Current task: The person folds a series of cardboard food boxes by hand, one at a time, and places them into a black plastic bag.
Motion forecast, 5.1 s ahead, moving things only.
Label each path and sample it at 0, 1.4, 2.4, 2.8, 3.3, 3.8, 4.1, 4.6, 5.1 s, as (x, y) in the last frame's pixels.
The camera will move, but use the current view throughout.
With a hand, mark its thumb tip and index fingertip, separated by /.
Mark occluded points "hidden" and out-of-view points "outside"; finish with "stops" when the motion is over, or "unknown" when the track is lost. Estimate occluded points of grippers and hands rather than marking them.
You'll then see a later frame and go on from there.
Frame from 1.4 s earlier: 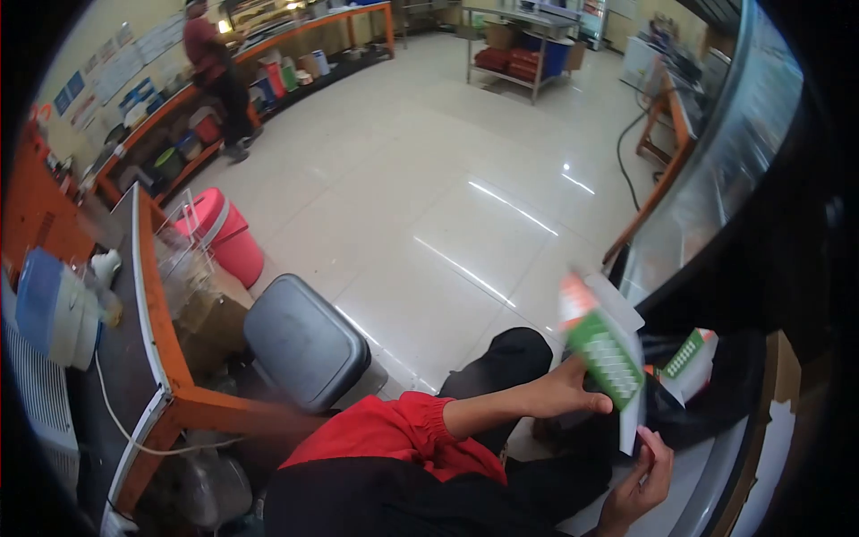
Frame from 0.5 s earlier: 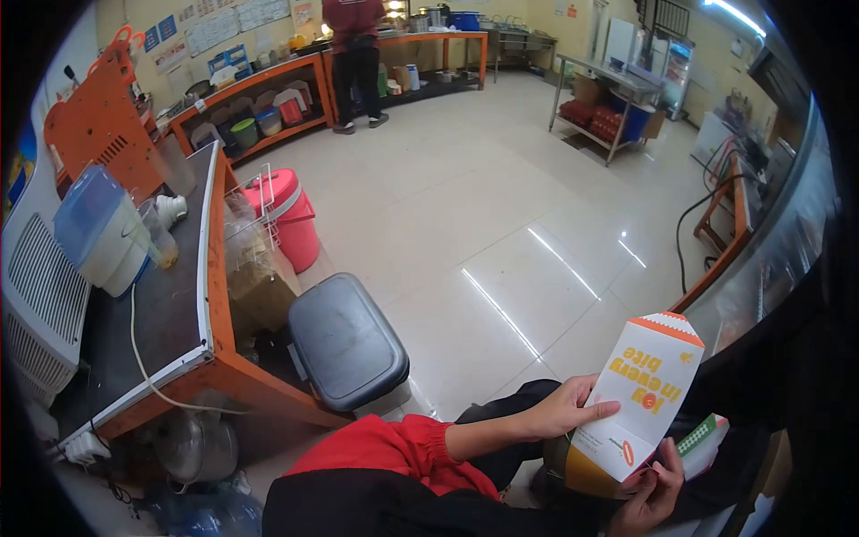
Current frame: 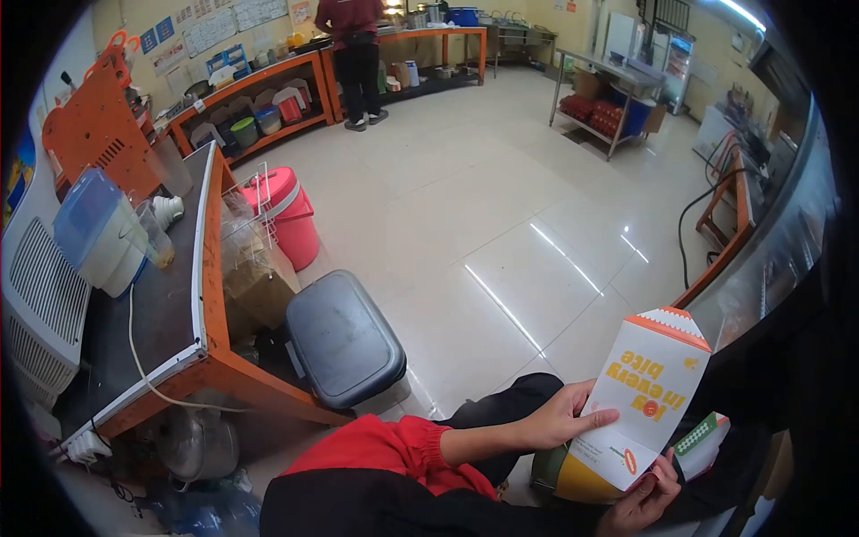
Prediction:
printed cardboard food box: (634, 407) (591, 441) (366, 224) (503, 335) (580, 361) (621, 363) (649, 399) (671, 408) (667, 409)
left hand: (614, 414)/(625, 399) (625, 478)/(640, 450) (368, 235)/(366, 229) (467, 275)/(513, 311) (548, 337)/(541, 326) (593, 388)/(581, 389) (614, 380)/(609, 378) (638, 412)/(638, 408) (636, 425)/(634, 422)
right hand: (653, 472)/(656, 470) (649, 486)/(645, 492) (466, 299)/(454, 217) (472, 395)/(446, 336) (582, 359)/(599, 346) (619, 396)/(633, 387) (614, 421)/(613, 413) (646, 442)/(650, 439) (645, 444)/(650, 443)

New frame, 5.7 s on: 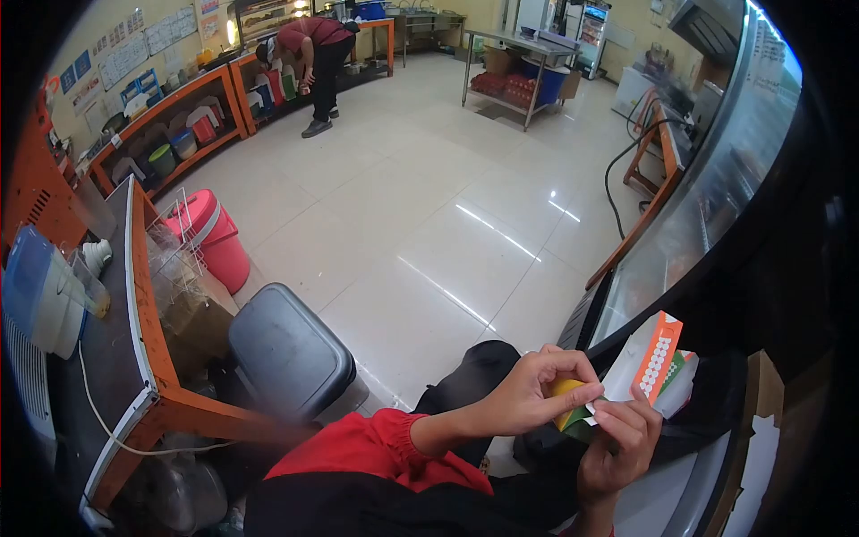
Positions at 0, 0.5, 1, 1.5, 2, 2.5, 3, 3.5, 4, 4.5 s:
printed cardboard food box: (621, 376) (635, 371) (659, 379) (666, 376) (658, 444) (669, 392) (648, 441) (658, 394) (660, 378) (724, 396)
black plastic bag: (691, 423) (691, 423) (691, 423) (691, 423) (691, 423) (691, 423) (691, 423) (691, 423) (691, 423) (650, 448)
left hand: (594, 396)/(590, 398) (587, 375)/(585, 377) (599, 396)/(607, 391) (602, 406)/(612, 400) (581, 430)/(582, 410) (593, 373)/(585, 362) (602, 401)/(611, 395) (608, 404)/(616, 396) (607, 390)/(616, 381) (678, 414)/(683, 421)
right hand: (596, 414)/(601, 413) (607, 411)/(615, 407) (613, 420)/(624, 413) (620, 417)/(630, 410) (658, 411)/(669, 395) (590, 416)/(619, 399) (639, 418)/(650, 413) (622, 419)/(637, 410) (589, 419)/(623, 394) (644, 463)/(651, 457)

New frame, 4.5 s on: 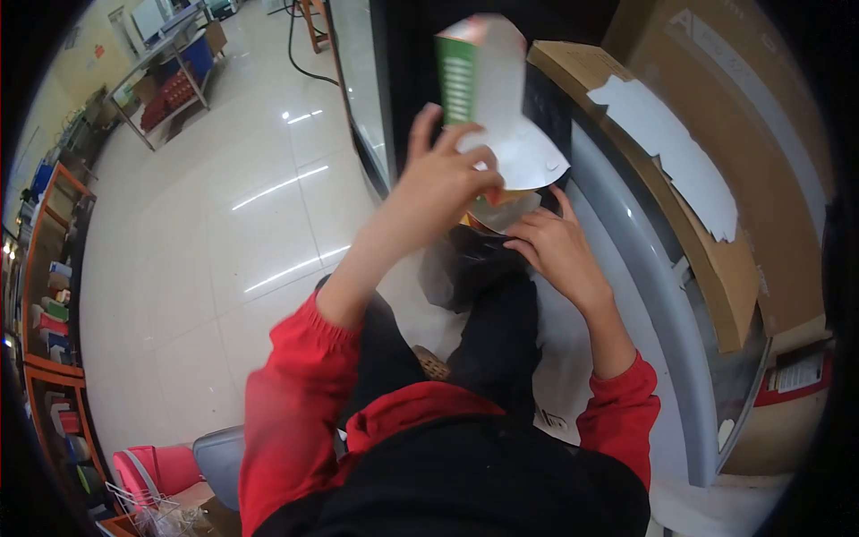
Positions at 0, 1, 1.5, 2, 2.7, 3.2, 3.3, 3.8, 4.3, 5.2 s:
printed cardboard food box: (497, 128) (479, 149) stops
printed cardboard food box: hidden hidden hidden (676, 146) (683, 149) (652, 114) (682, 93) (626, 157) (818, 294) (459, 327)
flat white cardboard box blank: hidden hidden hidden hidden hidden hidden (674, 142) (674, 142) (656, 145) (674, 159)
black plastic bag: (476, 255) (479, 230) (452, 201) (468, 200) (491, 185) stops
left hand: (476, 189)/(490, 188) (431, 201)/(419, 207) (371, 89)/(374, 93) (371, 107)/(369, 116) (400, 133)/(405, 131) (469, 196)/(472, 178) (462, 199)/(466, 177) (537, 188)/(452, 118) (623, 107)/(610, 89) (418, 254)/(415, 255)
right hand: (512, 248)/(513, 237) (507, 219)/(511, 210) (508, 201)/(510, 199) (541, 192)/(542, 190) (641, 114)/(644, 111) (665, 117)/(671, 116) (699, 104)/(703, 102) (698, 186)/(723, 175) unknown

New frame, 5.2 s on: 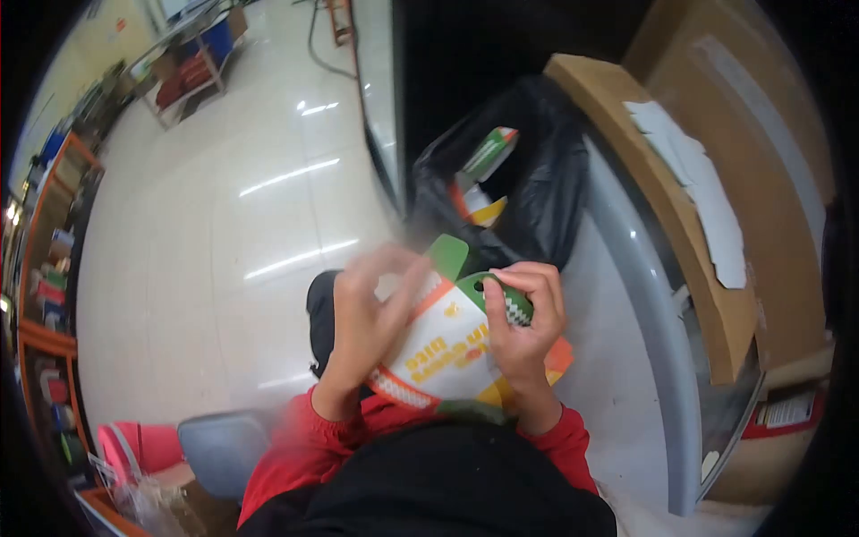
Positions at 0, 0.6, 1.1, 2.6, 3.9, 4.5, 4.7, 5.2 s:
printed cardboard food box: (454, 342) (402, 327) (352, 325) (408, 296) (409, 283) (397, 297) (427, 298) (403, 267)
left hand: (420, 264)/(417, 264) (412, 308)/(400, 318) (383, 382)/(388, 366) (430, 315)/(428, 304) (367, 279)/(368, 273) (344, 274)/(332, 237) (392, 295)/(385, 269) (379, 306)/(350, 264)
right hand: (489, 280)/(501, 278) (428, 334)/(434, 331) (394, 362)/(388, 358) (456, 307)/(459, 307) (408, 339)/(454, 264) (464, 320)/(477, 301) (497, 309)/(509, 295) (485, 320)/(495, 314)

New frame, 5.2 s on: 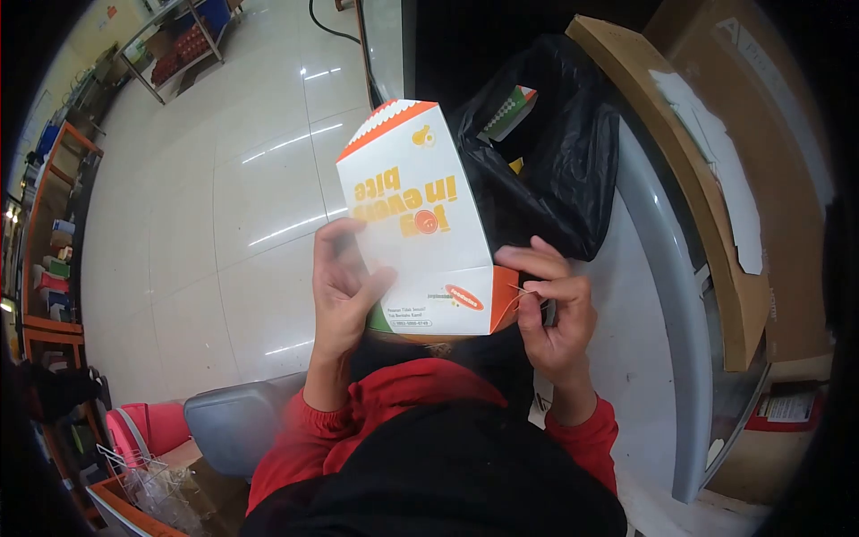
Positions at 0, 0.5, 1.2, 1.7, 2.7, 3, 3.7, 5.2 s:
printed cardboard food box: (423, 228) (451, 284) (338, 251) (350, 245) (464, 210) (477, 329) (443, 231) (462, 301)
left hand: (391, 273)/(359, 226) (398, 292)/(396, 212) (375, 280)/(333, 277) (398, 275)/(339, 247) (390, 249)/(351, 190) (430, 301)/(420, 248) (393, 265)/(370, 269) (461, 342)/(464, 310)
right hand: (513, 291)/(526, 285) (531, 252)/(536, 216) (443, 289)/(451, 277) (433, 279)/(441, 266) (439, 304)/(433, 260) (417, 380)/(413, 334) (443, 265)/(461, 248) (483, 315)/(496, 266)

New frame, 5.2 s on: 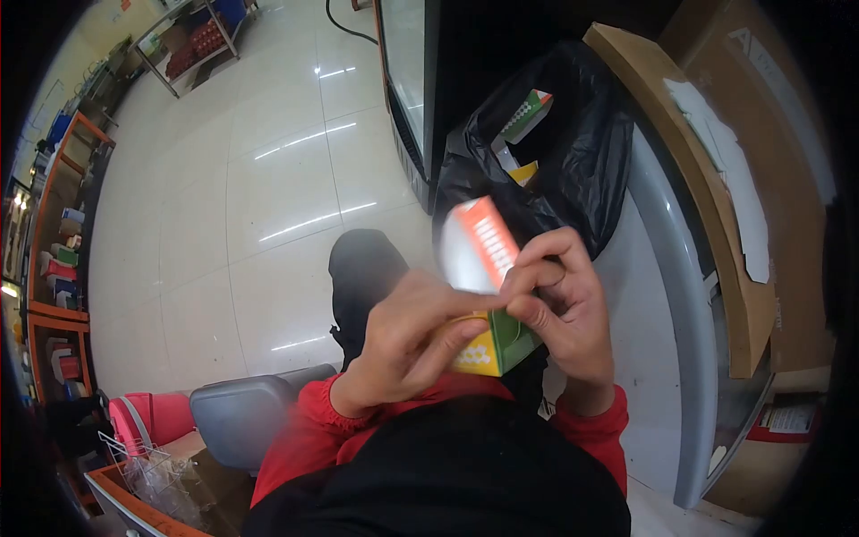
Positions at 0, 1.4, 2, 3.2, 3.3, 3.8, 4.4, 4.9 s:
printed cardboard food box: (486, 295) (434, 213) (603, 125) stops
printed cardboard food box: hidden hidden (739, 182) (784, 179) (774, 199) (513, 189) (481, 175) (504, 225)
black plastic bag: (544, 161) (544, 161) (521, 216) (615, 91) stops
left hand: (483, 335)/(487, 304) (440, 258)/(430, 240) (543, 146)/(559, 147) (509, 207)/(527, 117) (558, 234)/(544, 115) (452, 216)/(457, 192) (444, 242)/(448, 220) (450, 271)/(460, 252)
right hand: (506, 309)/(519, 262) (447, 287)/(446, 242) (538, 247)/(549, 245) (815, 207)/(808, 197) (812, 231)/(801, 216) (625, 237)/(635, 220) (586, 274)/(603, 269) (599, 229)/(615, 189)

